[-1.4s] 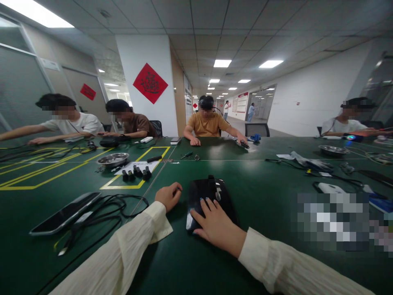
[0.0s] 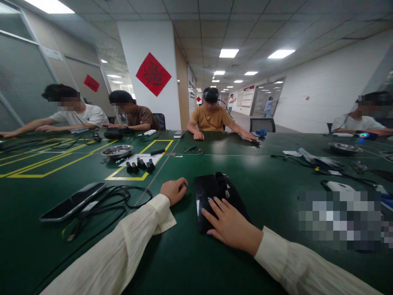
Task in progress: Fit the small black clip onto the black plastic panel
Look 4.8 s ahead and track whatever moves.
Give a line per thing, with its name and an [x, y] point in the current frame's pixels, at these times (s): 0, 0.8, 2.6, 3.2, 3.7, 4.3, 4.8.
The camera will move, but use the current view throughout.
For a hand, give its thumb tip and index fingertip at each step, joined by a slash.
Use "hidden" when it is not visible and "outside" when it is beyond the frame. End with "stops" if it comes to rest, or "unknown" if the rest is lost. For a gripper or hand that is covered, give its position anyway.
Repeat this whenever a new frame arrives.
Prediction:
black plastic panel: [219, 202] [216, 193] hidden hidden [293, 176] stops
small black clip: [223, 186] [217, 176] hidden hidden [249, 152] [185, 206] [186, 208]
left hand: [184, 186]/[186, 186] [183, 186]/[185, 185] [185, 190]/[187, 190] [183, 189]/[185, 189] [183, 187]/[185, 186] [173, 175]/[171, 184] [174, 180]/[173, 186]
right hand: [206, 234]/[200, 210] [193, 219]/[191, 199] unknown

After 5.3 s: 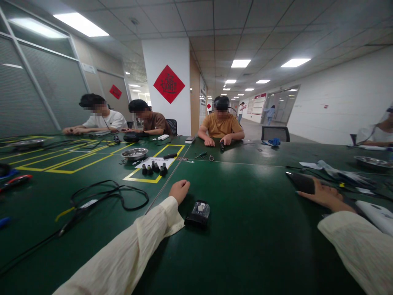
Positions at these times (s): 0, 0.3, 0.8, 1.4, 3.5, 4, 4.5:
black plastic panel: [314, 188] [313, 186] [311, 185] [255, 189] [241, 232] stops
left hand: [189, 183]/[186, 191] [189, 184]/[187, 191] [189, 183]/[187, 191] [190, 184]/[188, 191] [193, 184]/[188, 192] [196, 186]/[190, 194] [198, 188]/[193, 195]
right hand: [298, 188]/[313, 179] [295, 187]/[312, 179] [298, 182]/[321, 175] [246, 196]/[257, 178] [304, 183]/[300, 187] [257, 187]/[253, 185] [247, 190]/[241, 184]

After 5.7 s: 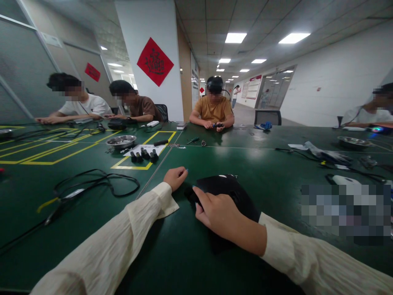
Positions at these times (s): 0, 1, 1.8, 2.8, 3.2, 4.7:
small black clip: [192, 197] [235, 187] [236, 189] [232, 191] [234, 190] hidden
left hand: [188, 171]/[182, 178] [188, 172]/[183, 179] [189, 174]/[185, 179] [201, 184]/[196, 189] [202, 185]/[197, 190] [203, 182]/[202, 192]
right hand: [199, 207]/[194, 189] [234, 191]/[226, 178] [235, 174]/[239, 178] [235, 171]/[235, 169] [238, 169]/[236, 168] [204, 189]/[199, 175]

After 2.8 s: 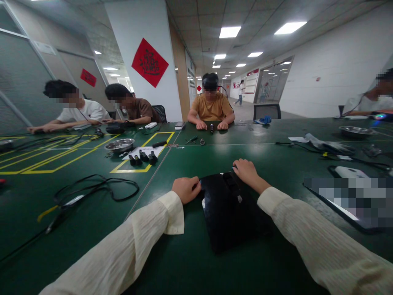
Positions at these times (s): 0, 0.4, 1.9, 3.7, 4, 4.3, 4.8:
black plastic panel: [231, 208] [232, 209] [228, 213] [220, 200] stops
left hand: [201, 184]/[196, 189] [201, 185]/[197, 190] [202, 182]/[201, 192] [209, 188]/[207, 198] [212, 190]/[207, 198] [213, 198]/[209, 199] [212, 196]/[208, 202]
right hand: [235, 168]/[235, 166] [238, 167]/[236, 165] [203, 189]/[197, 175] [233, 187]/[224, 188] [233, 188]/[225, 187] [233, 186]/[226, 187] [234, 186]/[229, 187]

